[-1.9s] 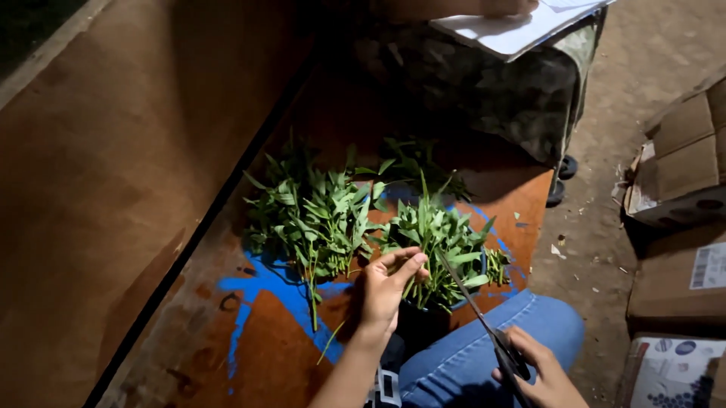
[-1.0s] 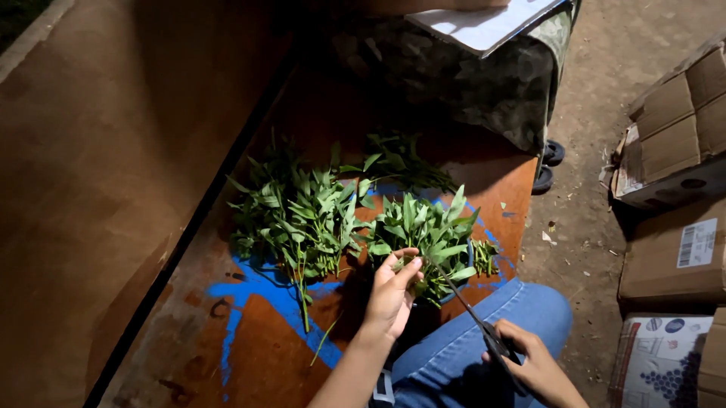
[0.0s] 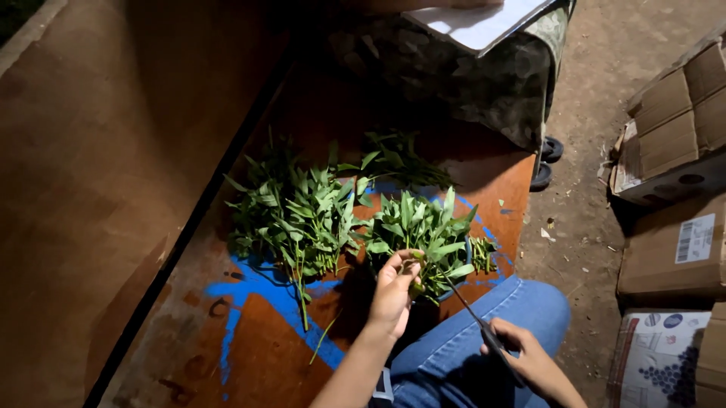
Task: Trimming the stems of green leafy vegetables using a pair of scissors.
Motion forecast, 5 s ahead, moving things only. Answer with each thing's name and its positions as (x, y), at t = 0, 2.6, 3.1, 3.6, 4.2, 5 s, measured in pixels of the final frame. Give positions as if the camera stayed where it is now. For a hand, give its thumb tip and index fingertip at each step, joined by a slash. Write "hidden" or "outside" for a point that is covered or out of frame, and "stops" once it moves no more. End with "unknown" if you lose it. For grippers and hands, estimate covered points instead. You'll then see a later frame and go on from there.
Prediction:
black-handled scissors: (479, 322) hidden hidden hidden (465, 307) (459, 301)
leafy green sprig: hidden hidden hidden hidden (304, 220) (265, 207)
right hand: (484, 351)/(493, 350) (381, 239)/(394, 241) (412, 259)/(408, 251) unknown

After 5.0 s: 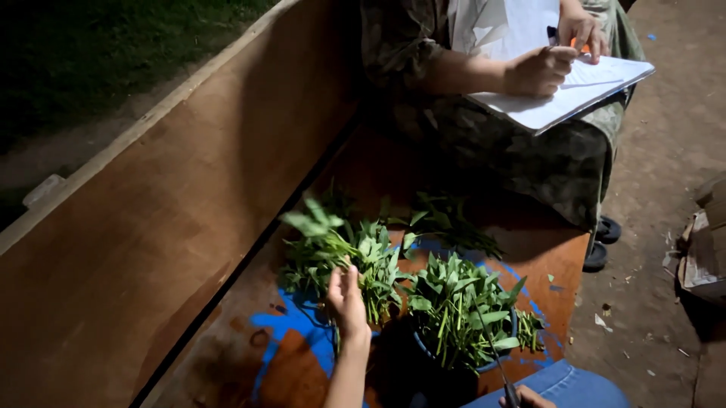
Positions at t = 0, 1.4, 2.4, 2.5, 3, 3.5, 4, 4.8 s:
black-handled scissors: (504, 376) outside (534, 405) (522, 399) outside (653, 381) (568, 341) (597, 355)
leafy green sprig: (329, 244) (479, 308) (468, 314) (457, 315) (465, 240) (491, 290) (507, 307) (508, 319)
left hand: (349, 267)/(354, 269) (466, 333)/(466, 313) (467, 337)/(464, 321) (462, 335)/(460, 321) (467, 260)/(471, 250) (484, 285)/(487, 276) (506, 307)/(506, 302) (525, 342)/(520, 314)
right hand: (502, 396)/(514, 402) outside outside outside outside (590, 401)/(594, 395) (549, 372)/(548, 355) (565, 371)/(562, 373)

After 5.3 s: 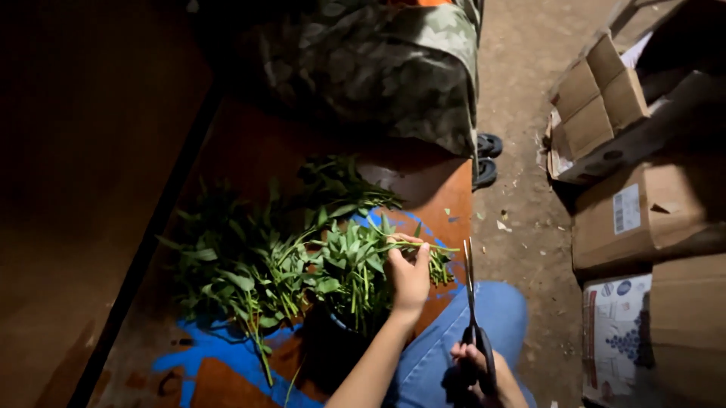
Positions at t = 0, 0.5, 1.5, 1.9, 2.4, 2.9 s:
black-handled scissors: (473, 322) (450, 311) (446, 320) (447, 315) (444, 316) (456, 311)
leafy green sprig: (417, 244) (424, 249) (414, 249) (411, 247) (411, 248) (325, 258)
left hand: (426, 246)/(414, 240) (434, 250)/(430, 249) (422, 277)/(432, 265) (421, 275)/(423, 263) (418, 274)/(418, 262) (359, 293)/(341, 265)
right hand: (469, 345)/(461, 348) (459, 330)/(450, 356) (453, 326)/(452, 358) (460, 325)/(455, 358) (458, 323)/(454, 356) (469, 321)/(462, 341)

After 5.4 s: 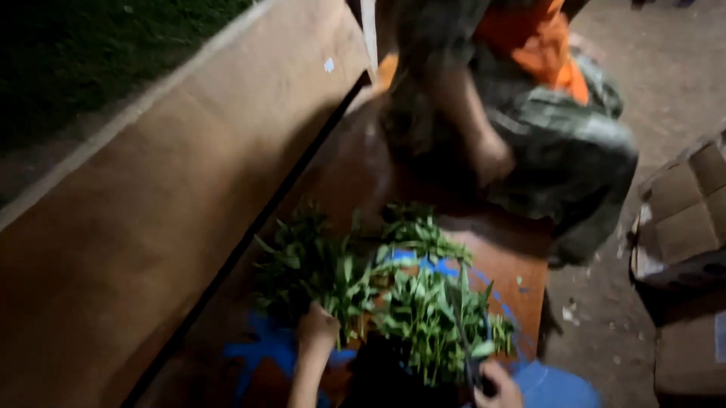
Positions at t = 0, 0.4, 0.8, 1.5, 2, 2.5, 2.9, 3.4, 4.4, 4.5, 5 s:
black-handled scissors: hidden (445, 332) (424, 332) (452, 315) (511, 386) outside outside outside (508, 406) (508, 403) (485, 400)
leafy green sprig: hidden hidden hidden (312, 309) (410, 283) (484, 295) (483, 299) (479, 309) (467, 300) (469, 300) (443, 338)
left hand: (326, 311)/(321, 302) (323, 332)/(320, 330) (319, 337)/(318, 339) (304, 325)/(305, 323) (381, 328)/(387, 313) (460, 338)/(462, 329) (471, 342)/(468, 335) (467, 346)/(463, 335) (457, 338)/(449, 334) (455, 335)/(450, 329) (438, 346)/(433, 337)

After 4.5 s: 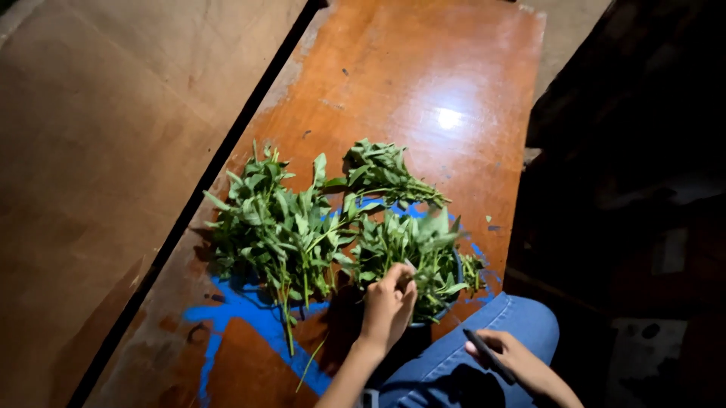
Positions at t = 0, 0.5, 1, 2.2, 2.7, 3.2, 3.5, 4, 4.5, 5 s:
black-handled scissors: (467, 333) (448, 332) hidden hidden hidden hidden (473, 333) (466, 336) (466, 336) (462, 342)
leafy green sprig: (429, 245) (407, 282) (381, 285) hidden hidden hidden hidden hidden hidden hidden
leafy green sprig: hidden hidden hidden hidden hidden hidden hidden hidden (327, 234) (336, 202)
left hand: (416, 280)/(411, 274) (403, 290)/(398, 283) (371, 292)/(371, 273) (417, 290)/(411, 268) (411, 271)/(411, 257) (357, 267)/(354, 261) (321, 320)/(310, 309) (331, 339)/(330, 338) (321, 267)/(316, 270) (309, 239)/(309, 233)
right hand: (466, 347)/(478, 358) (456, 343)/(461, 350) (501, 337)/(507, 347) unknown

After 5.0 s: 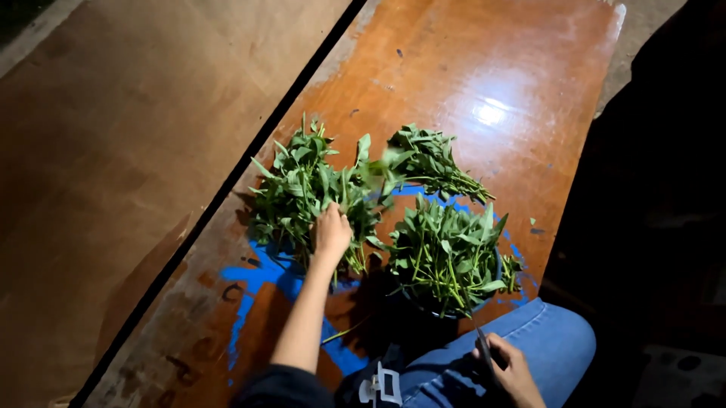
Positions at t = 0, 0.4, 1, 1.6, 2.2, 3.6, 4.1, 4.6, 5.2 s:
black-handled scissors: (482, 339) (485, 339) (517, 346) (534, 366) (534, 363) (499, 356) (492, 342) (493, 349) (497, 288)
leafy green sprig: (369, 187) (310, 167) (461, 223) (487, 251) (491, 254) (463, 265) (459, 271) (441, 276) (406, 248)
left hand: (340, 221)/(340, 215) (336, 202)/(328, 195) (430, 273)/(438, 241) (447, 263)/(455, 267) (465, 278)/(469, 269) (445, 292)/(442, 276) (443, 294)/(438, 277) (438, 292)/(435, 281) (408, 259)/(417, 247)
right hand: (475, 352)/(480, 355) (480, 351)/(481, 352) (516, 387)/(534, 379) outside/(543, 395) (533, 403)/(550, 396) (496, 366)/(505, 381) (493, 355)/(502, 371) (489, 355)/(504, 370) (490, 314)/(498, 312)

